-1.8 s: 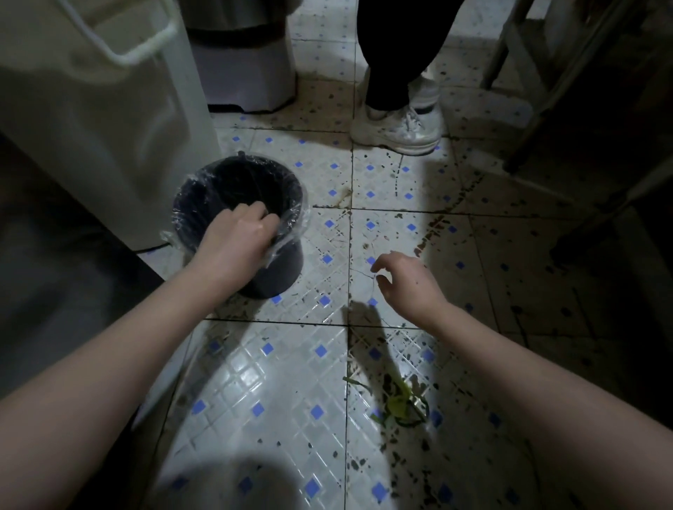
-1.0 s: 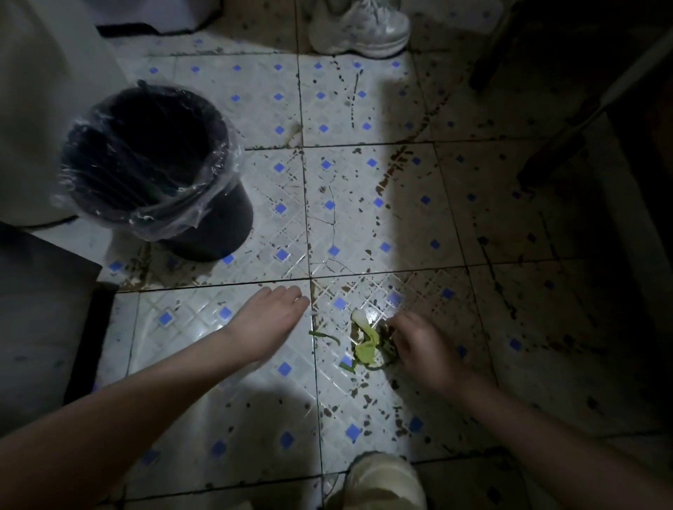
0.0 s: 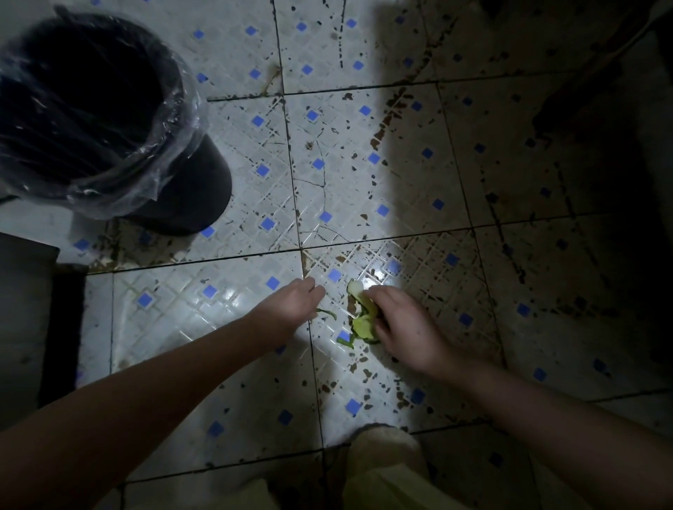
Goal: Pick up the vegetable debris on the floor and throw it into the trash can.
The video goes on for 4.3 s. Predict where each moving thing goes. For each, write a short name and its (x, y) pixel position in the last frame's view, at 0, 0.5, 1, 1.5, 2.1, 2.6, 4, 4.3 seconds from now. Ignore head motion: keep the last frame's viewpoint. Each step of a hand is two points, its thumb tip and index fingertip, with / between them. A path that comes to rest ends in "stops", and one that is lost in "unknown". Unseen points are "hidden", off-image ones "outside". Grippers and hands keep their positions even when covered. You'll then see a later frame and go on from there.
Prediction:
light green leafy vegetable scraps: (363, 324) (363, 324) (365, 322) (357, 318) (322, 298) (301, 296) (279, 300) (279, 295)
thin dark green vegetable stems: (383, 332) (383, 332) (383, 332) (383, 332) (354, 330) (351, 345) (321, 342) (324, 348)
left hand: (319, 306)/(322, 296) (298, 305)/(321, 294) (348, 292)/(367, 286) (349, 298)/(366, 296) (315, 302)/(324, 291) (304, 301)/(307, 284) (283, 308)/(284, 296) (285, 304)/(282, 303)
right hand: (377, 321)/(362, 290) (365, 316)/(355, 291) (401, 317)/(397, 298) (408, 317)/(403, 298) (357, 345)/(348, 295) (373, 331)/(349, 318) (349, 346)/(324, 340) (354, 348)/(331, 342)

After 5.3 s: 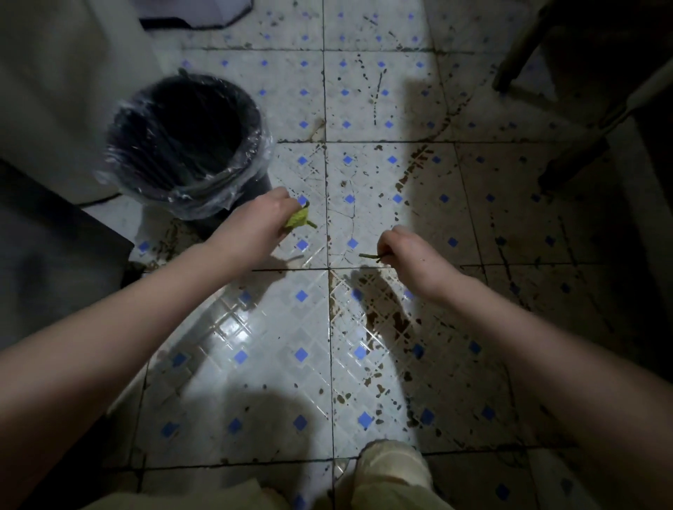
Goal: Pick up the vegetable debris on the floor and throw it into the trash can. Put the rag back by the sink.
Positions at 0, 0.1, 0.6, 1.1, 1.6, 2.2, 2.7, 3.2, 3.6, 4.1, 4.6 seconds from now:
light green leafy vegetable scraps: (299, 218) (294, 203) (237, 141) (182, 139) (206, 180) stops
thin dark green vegetable stems: (371, 256) (365, 238) (290, 162) (189, 103) (180, 121) hidden hidden hidden hidden hidden hidden
left hand: (289, 223)/(293, 217) (281, 208)/(286, 201) (186, 137)/(205, 114) (122, 128)/(143, 94) (100, 165)/(126, 113) (136, 157)/(149, 120) (215, 150)/(222, 124) (234, 86)/(230, 54) outside unknown
right hand: (387, 256)/(381, 258) (381, 238)/(375, 240) (311, 158)/(304, 159) (209, 95)/(202, 95) (197, 117)/(190, 116) (239, 123)/(220, 120) (320, 140)/(303, 127) (370, 131)/(348, 102) outside unknown

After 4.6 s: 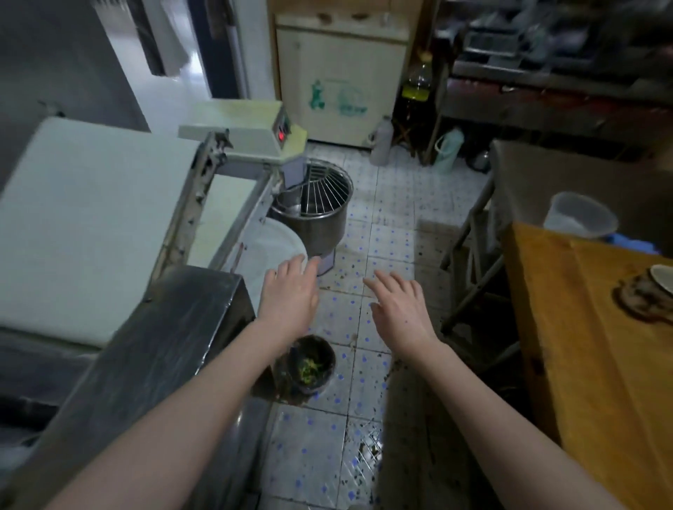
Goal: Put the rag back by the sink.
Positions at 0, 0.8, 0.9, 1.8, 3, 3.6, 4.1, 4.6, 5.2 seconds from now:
left hand: (314, 285)/(315, 254) outside outside unknown
right hand: (378, 302)/(365, 275) (133, 290)/(90, 275) (82, 331)/(27, 323) unknown

